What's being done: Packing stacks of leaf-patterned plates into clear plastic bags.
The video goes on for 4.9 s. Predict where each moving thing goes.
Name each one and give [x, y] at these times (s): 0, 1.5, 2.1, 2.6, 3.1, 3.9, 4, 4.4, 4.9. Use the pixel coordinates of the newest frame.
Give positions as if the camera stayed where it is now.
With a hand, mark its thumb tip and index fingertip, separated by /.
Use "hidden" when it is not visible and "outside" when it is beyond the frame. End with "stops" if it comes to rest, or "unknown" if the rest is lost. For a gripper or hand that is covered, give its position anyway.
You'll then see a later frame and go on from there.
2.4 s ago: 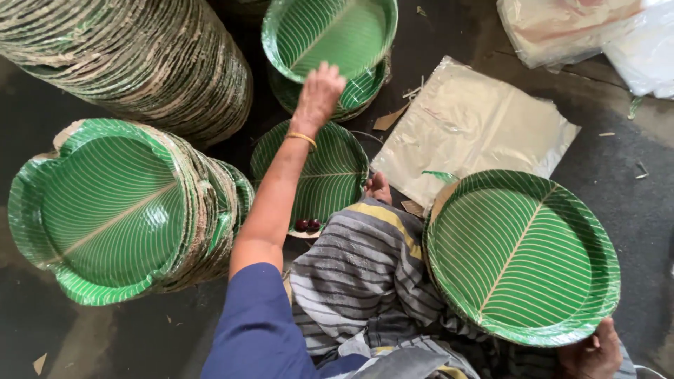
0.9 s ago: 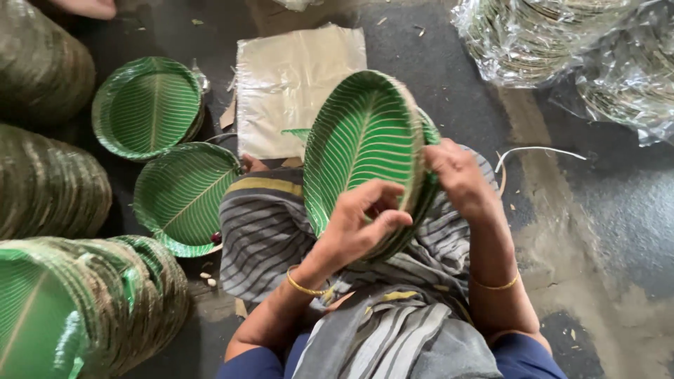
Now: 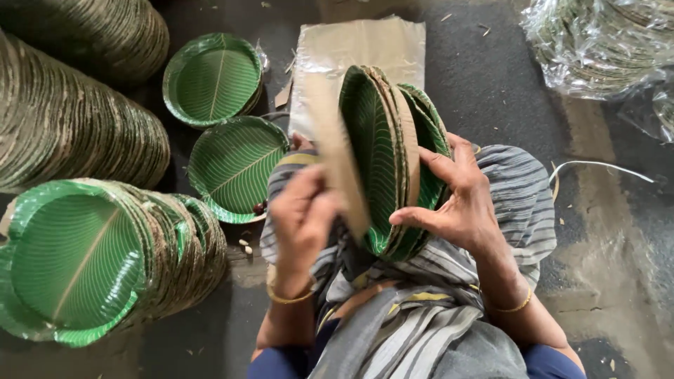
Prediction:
stack of green leaf-patterned plates: [388, 163] [381, 159] [386, 157] [385, 155] [509, 174] [545, 180] [547, 182] [540, 178] [521, 191]
left hand: [334, 193]/[335, 169] [393, 195]/[383, 174] [348, 185]/[350, 172] [409, 210]/[386, 167] [351, 175]/[332, 140] [454, 185]/[450, 141] [445, 177]/[443, 138] [441, 165]/[446, 140] [434, 161]/[430, 156]
right hand: [393, 219]/[414, 145] [390, 214]/[406, 145] [412, 199]/[422, 146] [401, 195]/[412, 144] [565, 205]/[567, 155] [594, 243]/[595, 229] [591, 243]/[593, 223] [589, 240]/[599, 205] [576, 241]/[582, 226]

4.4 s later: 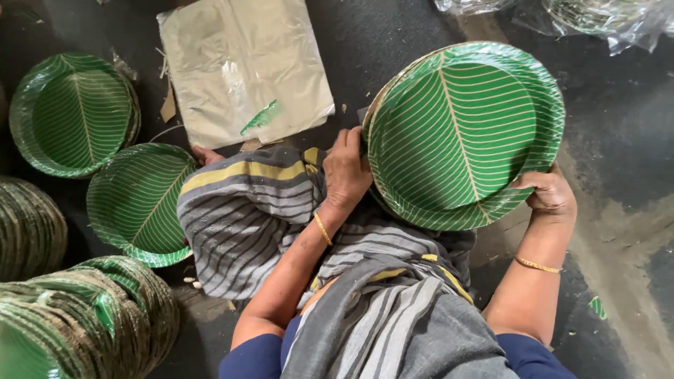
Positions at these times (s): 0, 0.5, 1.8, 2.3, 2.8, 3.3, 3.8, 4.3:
stack of green leaf-patterned plates: [463, 136] [450, 152] [442, 160] [436, 164] [435, 160] [431, 164] [425, 162] [425, 162]
clear plastic bag: [245, 69] [245, 69] [245, 69] [242, 68] [236, 60] [315, 68] [323, 124] [386, 117]
left hand: [366, 154]/[362, 128] [358, 149]/[352, 146] [302, 90]/[299, 84] [311, 92]/[302, 82] [253, 53]/[258, 54] [269, 89]/[270, 82] [266, 117]/[269, 113] [161, 93]/[160, 89]
right hand: [519, 182]/[520, 145] [509, 185]/[510, 168] [377, 166]/[414, 115] [373, 171]/[405, 118] [372, 170]/[404, 115] [375, 163]/[404, 116] [377, 107]/[373, 110] [499, 140]/[499, 143]

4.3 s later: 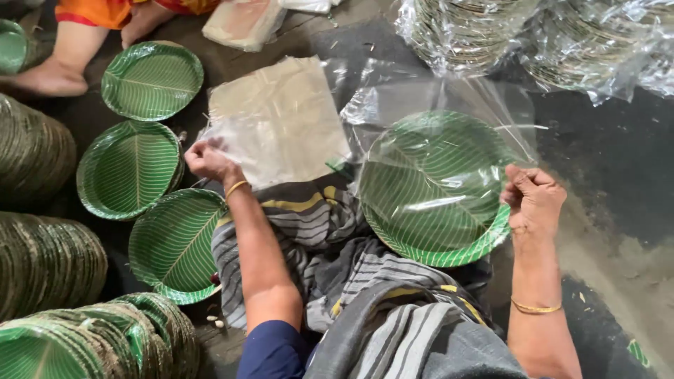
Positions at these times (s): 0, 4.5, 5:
stack of green leaf-patterned plates: [440, 187] [428, 197] [434, 195]
clear plastic bag: [405, 153] [448, 191] [456, 186]
right hand: [512, 167]/[513, 170] [488, 162]/[478, 144] [514, 187]/[515, 173]

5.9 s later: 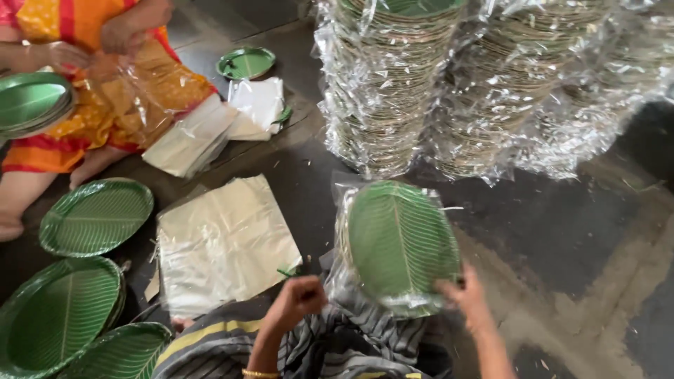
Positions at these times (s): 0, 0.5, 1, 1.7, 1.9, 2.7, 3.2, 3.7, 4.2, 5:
green leaf-patterned plate: [58, 314] [58, 314] [58, 314] [58, 314] [58, 314] [48, 313] [248, 286] [249, 291] [249, 353] [326, 239]
stack of green leaf-patterned plates: [400, 246] [397, 78] hidden hidden hidden hidden hidden hidden hidden hidden
clear plastic bag: [394, 246] [396, 80] hidden hidden hidden hidden hidden hidden hidden hidden
left hand: [318, 299]/[316, 301] [306, 346]/[304, 347] [275, 347]/[271, 347] outside outside [77, 324]/[61, 317] [327, 284]/[310, 267] [315, 293]/[303, 276] outside outside
right hand: [447, 278]/[456, 262] [454, 120]/[447, 132] [312, 199]/[303, 211] [339, 248]/[331, 250] [334, 271]/[326, 269] [333, 290]/[323, 286] [309, 288]/[282, 247] [346, 332]/[330, 290] [349, 244]/[328, 221] [373, 232]/[363, 228]

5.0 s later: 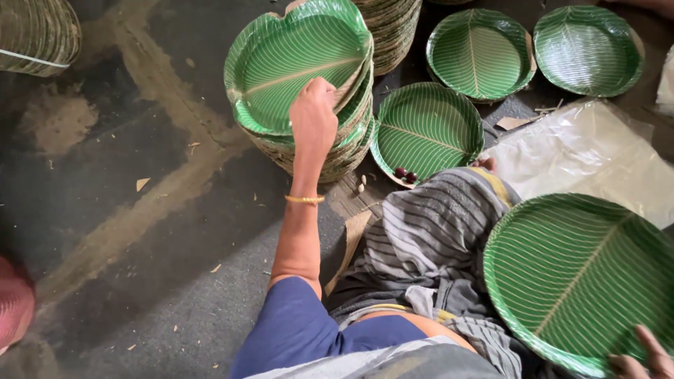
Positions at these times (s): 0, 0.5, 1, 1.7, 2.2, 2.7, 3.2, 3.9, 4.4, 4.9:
green leaf-patterned plate: [584, 284] [522, 206] [445, 103] hidden hidden hidden hidden hidden hidden hidden
green leaf-patterned plates with dented rims: [297, 65] [281, 70] [217, 25] [525, 204] [578, 199] outside outside outside outside outside
left hand: [327, 91]/[326, 95] [301, 100]/[301, 105] [234, 110]/[227, 100] [475, 277]/[478, 275] [460, 195]/[454, 140] [634, 353]/outside outside outside outside outside
right hand: [612, 354]/[620, 341] [560, 263]/[599, 232] [486, 143]/[517, 97] [539, 243]/[583, 219] [574, 244]/[594, 232] outside outside outside outside outside

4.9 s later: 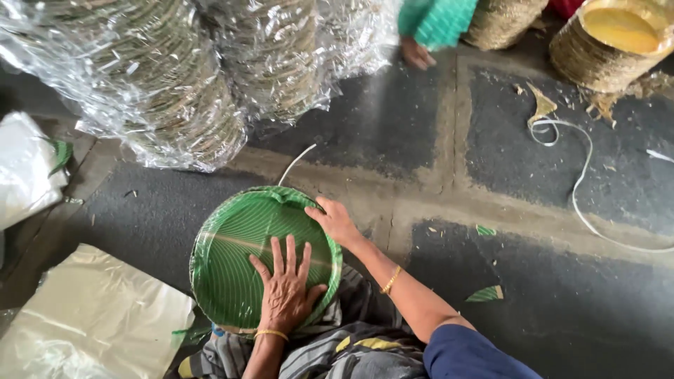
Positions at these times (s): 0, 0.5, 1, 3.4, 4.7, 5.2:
green leaf-patterned plates with dented rims: [266, 260] [250, 264] [246, 250] [211, 253] [192, 275] [192, 275]
left hand: [325, 282]/[303, 241] [311, 271]/[274, 236] [308, 261]/[270, 228] outside outside outside
right hand: [307, 208]/[323, 213] [292, 217]/[304, 209] [278, 208]/[277, 194] [247, 232]/[232, 229] [238, 254]/[225, 252] [241, 254]/[227, 252]

